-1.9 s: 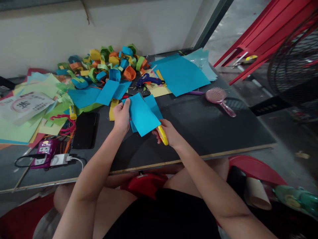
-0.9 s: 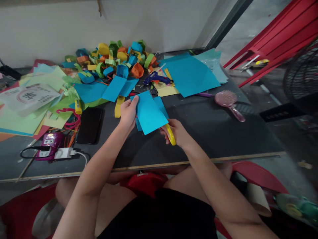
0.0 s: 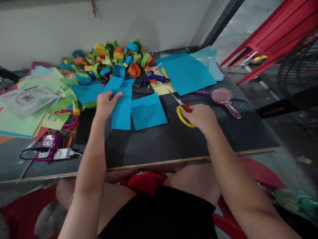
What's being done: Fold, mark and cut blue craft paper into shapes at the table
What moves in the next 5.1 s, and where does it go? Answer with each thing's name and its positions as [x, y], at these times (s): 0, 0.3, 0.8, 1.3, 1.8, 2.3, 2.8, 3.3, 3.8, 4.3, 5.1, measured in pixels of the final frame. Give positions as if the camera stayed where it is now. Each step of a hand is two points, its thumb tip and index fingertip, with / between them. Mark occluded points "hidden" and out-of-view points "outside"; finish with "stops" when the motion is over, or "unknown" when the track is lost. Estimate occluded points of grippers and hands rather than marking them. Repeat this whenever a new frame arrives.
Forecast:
red and yellow scissors: [182, 109] [194, 105] [209, 102] stops
blue paper strip: [122, 107] [107, 95] [115, 91] stops
blue paper sheet: [148, 112] [148, 112] [147, 113] [147, 100] [149, 96] [169, 76] [153, 91] [143, 132] [143, 128] [149, 127] [145, 125]
left hand: [122, 95]/[110, 102] [103, 88]/[92, 92] [136, 105]/[132, 96] [132, 98]/[128, 95] [132, 96]/[130, 99] [140, 102]/[132, 88] [143, 101]/[138, 100] [151, 115]/[146, 115] [152, 111]/[147, 108] [153, 107]/[150, 107] [146, 105]/[145, 106]
right hand: [178, 111]/[185, 117] [188, 104]/[194, 102] [152, 99]/[158, 97] [152, 99]/[163, 105] [159, 92]/[163, 102] [190, 83]/[177, 83] [172, 88]/[185, 76] [150, 113]/[148, 113] [150, 109]/[150, 112] [156, 107]/[154, 110] [158, 104]/[167, 110]

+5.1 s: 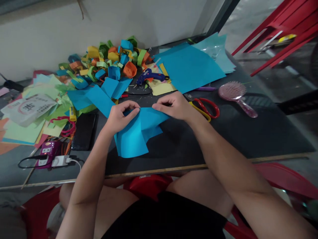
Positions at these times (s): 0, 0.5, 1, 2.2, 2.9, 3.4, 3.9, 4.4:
blue paper sheet: [139, 131] [141, 129] [146, 123] [145, 121] [148, 114] [136, 105] [138, 104] [139, 104]
left hand: [139, 109]/[139, 110] [135, 109]/[134, 113] [127, 108]/[122, 116] [126, 107]/[123, 114] [125, 108]/[122, 104] [109, 95]/[101, 104] [106, 95]/[101, 106] [109, 98]/[102, 108]
right hand: [150, 108]/[163, 114] [154, 108]/[154, 109] [157, 103]/[160, 105] [159, 101]/[162, 103] [162, 95]/[163, 97] [161, 98]/[159, 93] unknown

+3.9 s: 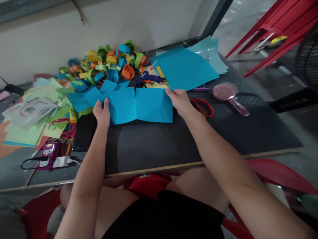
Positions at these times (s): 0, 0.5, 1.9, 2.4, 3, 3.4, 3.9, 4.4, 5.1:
blue paper sheet: [137, 106] [138, 106] [119, 101] [121, 102] [132, 119] [138, 115] [139, 102] [138, 103] [137, 104]
blue paper half-sheet: hidden hidden [168, 85] [161, 89] [147, 98] [140, 101] [139, 98] [138, 100] [137, 98]
left hand: [106, 97]/[100, 108] [108, 100]/[102, 110] [101, 99]/[99, 109] [103, 98]/[100, 109] [119, 99]/[113, 110] [131, 107]/[119, 98] [127, 104]/[123, 93] [127, 104]/[119, 94] [125, 104]/[117, 95]

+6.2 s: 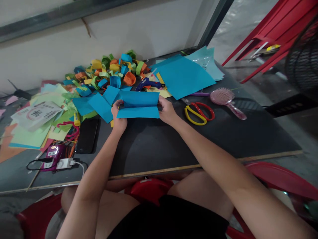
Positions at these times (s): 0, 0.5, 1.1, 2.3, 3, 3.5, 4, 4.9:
blue paper half-sheet: [140, 99] [138, 112] [138, 113] [139, 107] [139, 103] [139, 107] [140, 104] [140, 103]
left hand: [124, 105]/[121, 101] [122, 104]/[119, 100] [126, 108]/[124, 102] [125, 107]/[127, 104] stops
right hand: [148, 110]/[147, 96] [148, 110]/[148, 108] [150, 110]/[146, 107] [148, 109]/[146, 105] [150, 107]/[152, 109] [154, 109]/[148, 106] [151, 108]/[150, 108] [151, 108]/[149, 103]

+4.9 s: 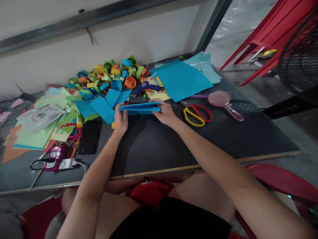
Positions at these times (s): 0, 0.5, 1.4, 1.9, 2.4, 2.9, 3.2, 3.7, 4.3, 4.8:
left hand: [126, 109]/[124, 105] [128, 111]/[122, 104] [128, 109]/[122, 104] [126, 110]/[123, 106] [126, 108]/[125, 109] [125, 107]/[125, 111] [125, 107]/[125, 108] [127, 109]/[125, 112] [128, 108]/[127, 108] [126, 109]/[128, 107]
right hand: [151, 110]/[149, 105] [152, 108]/[152, 111] [153, 107]/[150, 103] [155, 110]/[150, 100] [153, 106]/[149, 102] [152, 108]/[149, 103] [151, 108]/[149, 99] [154, 107]/[154, 92] [154, 109]/[152, 92] [155, 112]/[151, 96]

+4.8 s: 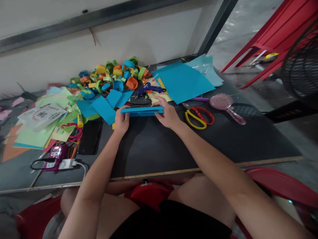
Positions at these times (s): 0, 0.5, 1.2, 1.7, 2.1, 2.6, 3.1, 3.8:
left hand: [128, 110]/[130, 108] [130, 110]/[128, 115] [130, 110]/[125, 117] [130, 111]/[126, 117] [131, 111]/[126, 118] [130, 111]/[126, 119] [128, 112]/[127, 107] [126, 110]/[126, 109]
right hand: [156, 114]/[153, 97] [155, 113]/[152, 98] [153, 111]/[152, 103] [154, 110]/[153, 106] [156, 108]/[157, 109] [157, 106]/[158, 107] [157, 109]/[154, 99] [155, 109]/[151, 105]

